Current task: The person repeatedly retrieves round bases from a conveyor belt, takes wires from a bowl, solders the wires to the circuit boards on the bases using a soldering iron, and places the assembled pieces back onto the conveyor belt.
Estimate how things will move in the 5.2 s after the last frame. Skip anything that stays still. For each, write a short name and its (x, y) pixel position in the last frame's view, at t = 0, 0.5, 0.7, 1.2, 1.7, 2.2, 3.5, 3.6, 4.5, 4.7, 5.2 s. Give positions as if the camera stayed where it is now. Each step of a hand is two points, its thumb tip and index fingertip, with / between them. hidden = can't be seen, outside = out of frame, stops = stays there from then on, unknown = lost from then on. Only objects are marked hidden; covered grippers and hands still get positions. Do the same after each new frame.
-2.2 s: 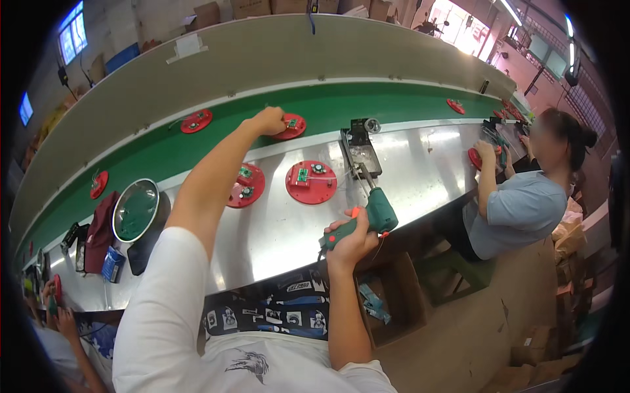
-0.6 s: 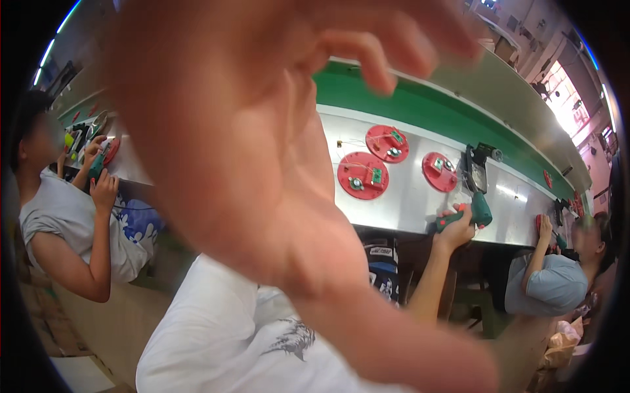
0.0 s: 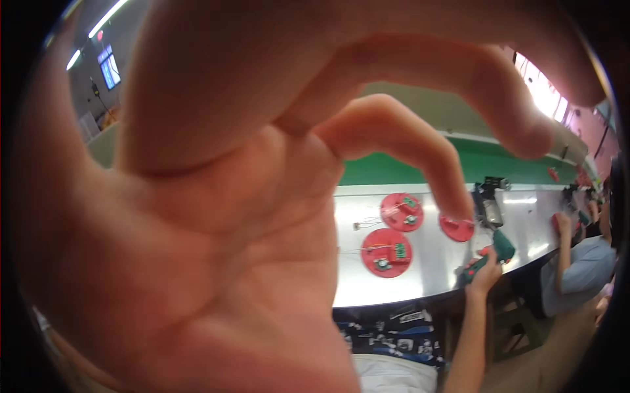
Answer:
green soldering gun: (499, 248) (501, 241) (500, 243) (500, 241) (492, 254) (456, 287) (466, 278) (466, 278) (464, 274) (479, 267) (481, 238)
round red base with circuit board: (386, 253) (386, 253) (386, 253) (386, 253) (386, 253) (386, 253) (386, 253) (386, 253) (386, 253) (386, 253) (401, 235)
thin green wire: hidden hidden hidden (304, 187) (354, 209) (387, 243) (391, 243) (391, 243) (391, 243) (390, 243) hidden
left hand: (347, 299)/(403, 143) (301, 244)/(296, 130) (306, 161)/(309, 153) (311, 183)/(310, 180) (355, 210)/(356, 205) (382, 248)/(383, 244) (388, 249)/(388, 244) (387, 248)/(388, 244) (385, 249)/(388, 244) (386, 251)/(388, 246) (393, 256)/(399, 236)
right hand: (491, 246)/(485, 251) (491, 239)/(486, 243) (492, 244)/(486, 247) (491, 242)/(485, 244) (487, 259)/(480, 249) (445, 306)/(446, 285) (459, 292)/(457, 274) (458, 292)/(455, 275) (457, 288)/(453, 274) (473, 280)/(471, 263) (474, 244)/(468, 240)

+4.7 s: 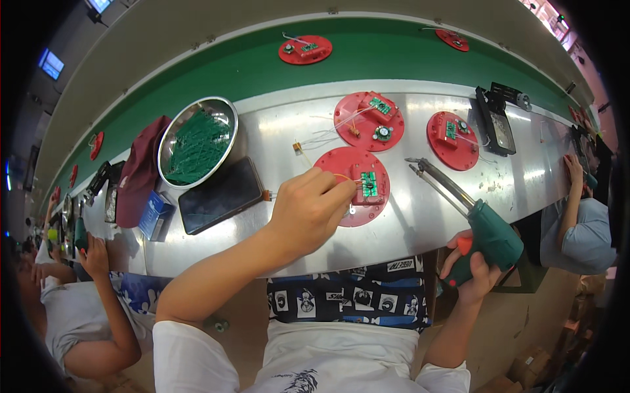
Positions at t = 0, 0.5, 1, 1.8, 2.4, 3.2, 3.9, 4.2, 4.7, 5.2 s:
green soldering gun: (489, 231) (493, 180) (504, 189) (503, 196) (506, 195) (507, 192) (511, 193) (509, 195) (505, 202) (448, 249)
round red base with circuit board: (349, 186) (369, 181) (276, 57) (328, 41) stops
round red base with circuit board: (305, 49) (305, 49) (305, 49) (342, 48) (362, 92) (333, 210) stops
thin green wire: hidden hidden hidden hidden hidden hidden (207, 107) (214, 112) (261, 159) (338, 204)
left hand: (349, 197)/(352, 190) (360, 205)/(367, 175) (273, 68)/(271, 51) (336, 55)/(344, 40) (366, 92)/(356, 89) (218, 132)/(217, 124) (203, 108)/(208, 102) (211, 112)/(215, 107) (264, 165)/(263, 157) (335, 213)/(332, 209)
right hand: (479, 252)/(477, 218) (484, 189)/(474, 178) (494, 194)/(483, 183) (493, 196)/(482, 187) (495, 197)/(486, 188) (497, 196)/(486, 185) (502, 197)/(490, 186) (500, 199)/(489, 187) (492, 216)/(482, 197) (435, 275)/(432, 247)

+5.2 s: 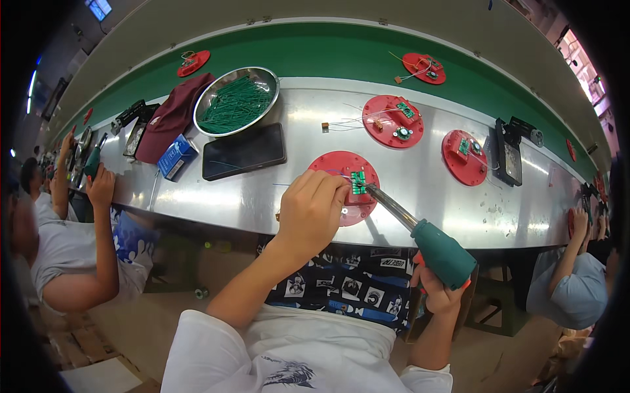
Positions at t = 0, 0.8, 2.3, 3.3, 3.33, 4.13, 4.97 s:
green soldering gun: (439, 251) (464, 235) (444, 242) (501, 198) (502, 198) stops
round red base with circuit board: (393, 121) (393, 121) (393, 121) (393, 121) (393, 121) (397, 139) (351, 169)
left hand: (345, 190)/(343, 186) (345, 189)/(344, 185) (343, 198)/(348, 185) (344, 198)/(342, 172) (345, 197)/(338, 165) (394, 147)/(388, 121) (268, 78)/(268, 73)
right hand: (422, 273)/(424, 246) (444, 261)/(444, 228) (428, 270)/(429, 240) (497, 207)/(480, 199) stops

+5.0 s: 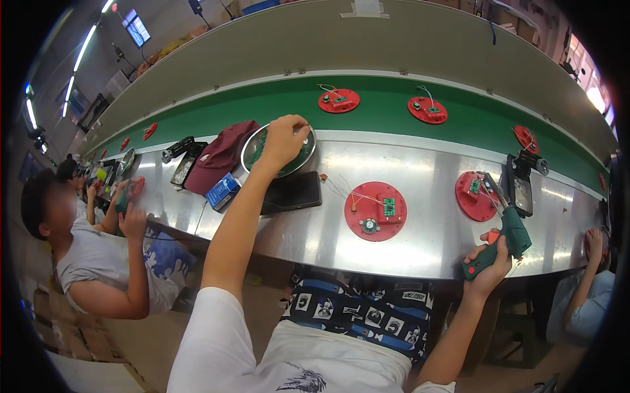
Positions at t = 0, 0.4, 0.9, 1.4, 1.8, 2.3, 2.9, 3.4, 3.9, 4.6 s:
green soldering gun: (513, 232) (512, 233) (486, 249) (455, 255) (459, 250) (466, 253) (459, 255) (483, 246) (496, 227) (511, 235)
thin green wire: (304, 130) (300, 119) (361, 181) (378, 210) (378, 208) (378, 208) (381, 209) (380, 209) (381, 210) hidden
left hand: (307, 129)/(307, 126) (299, 117)/(302, 115) (357, 187)/(363, 179) (372, 217)/(373, 211) (372, 216)/(373, 211) (371, 215)/(373, 210) (375, 219)/(378, 211) (374, 220)/(377, 212) (374, 219)/(377, 211) (383, 224)/(395, 187)
right hand: (506, 237)/(494, 230) (503, 240)/(494, 232) (470, 264)/(472, 238) (443, 275)/(442, 256) (445, 272)/(444, 250) (451, 275)/(454, 250) (444, 276)/(445, 253) (471, 264)/(472, 237) (487, 241)/(478, 229) (504, 241)/(490, 233)

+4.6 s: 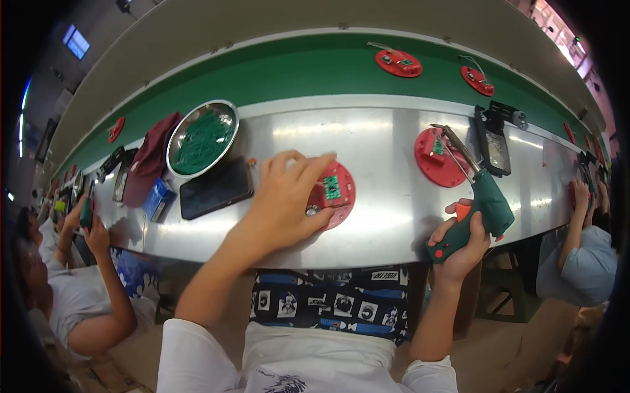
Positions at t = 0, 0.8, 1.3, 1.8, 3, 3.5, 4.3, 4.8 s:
green soldering gun: (489, 203) (501, 229) (496, 219) (506, 220) (496, 206) (417, 221) (413, 211) (439, 201)
round red base with circuit board: (323, 195) (366, 52) stops
round red base with circuit board: (398, 63) (416, 65) (385, 97) (307, 181) stops
thin green wire: hidden hidden hidden hidden (218, 105) (308, 177) stops
left hand: (327, 207)/(333, 162) (404, 70)/(406, 62) (375, 83)/(370, 84) (301, 158)/(303, 147) (218, 111)/(219, 106) (304, 187)/(302, 182) stops
right hand: (481, 212)/(463, 201) (493, 232)/(479, 215) (485, 219)/(472, 204) (498, 221)/(480, 205) (485, 215)/(470, 200) (405, 246)/(402, 223) (402, 240)/(398, 213) (429, 224)/(422, 196)

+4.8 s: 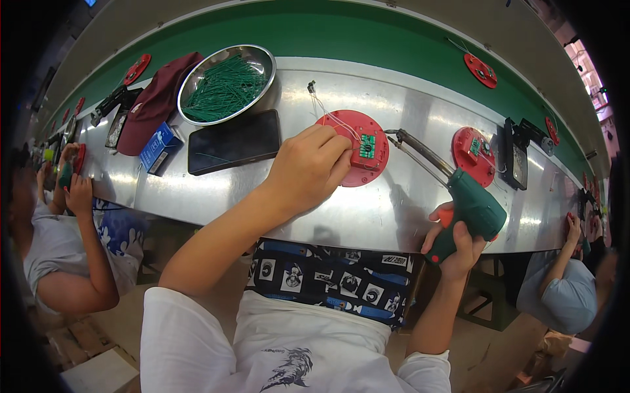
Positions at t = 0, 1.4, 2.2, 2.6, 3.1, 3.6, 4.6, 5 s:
green soldering gun: (474, 201) (469, 206) (452, 205) (469, 202) (494, 210) (526, 216) (529, 230) (526, 224)
round red base with circuit board: (474, 157) (474, 157) (474, 157) (474, 157) (474, 157) (474, 157) (363, 155) (347, 149)
round red base with circuit board: (350, 147) (350, 147) (350, 147) (350, 147) (350, 147) (358, 142) (393, 25) (393, 25)
thin green wire: (352, 148) (321, 115) (352, 147) (355, 147) (354, 148) hidden hidden hidden
left hand: (347, 155)/(346, 150) (316, 128)/(320, 113) (346, 158)/(350, 149) (347, 158)/(351, 149) (345, 158)/(348, 149) (342, 161)/(368, 120) (334, 131)/(358, 131) (257, 77)/(253, 76)
right hand: (462, 222)/(456, 192) (453, 231)/(452, 195) (435, 231)/(437, 202) (451, 221)/(447, 193) (482, 224)/(470, 205) (522, 219)/(509, 206) (524, 227)/(510, 214) (520, 223)/(508, 209)

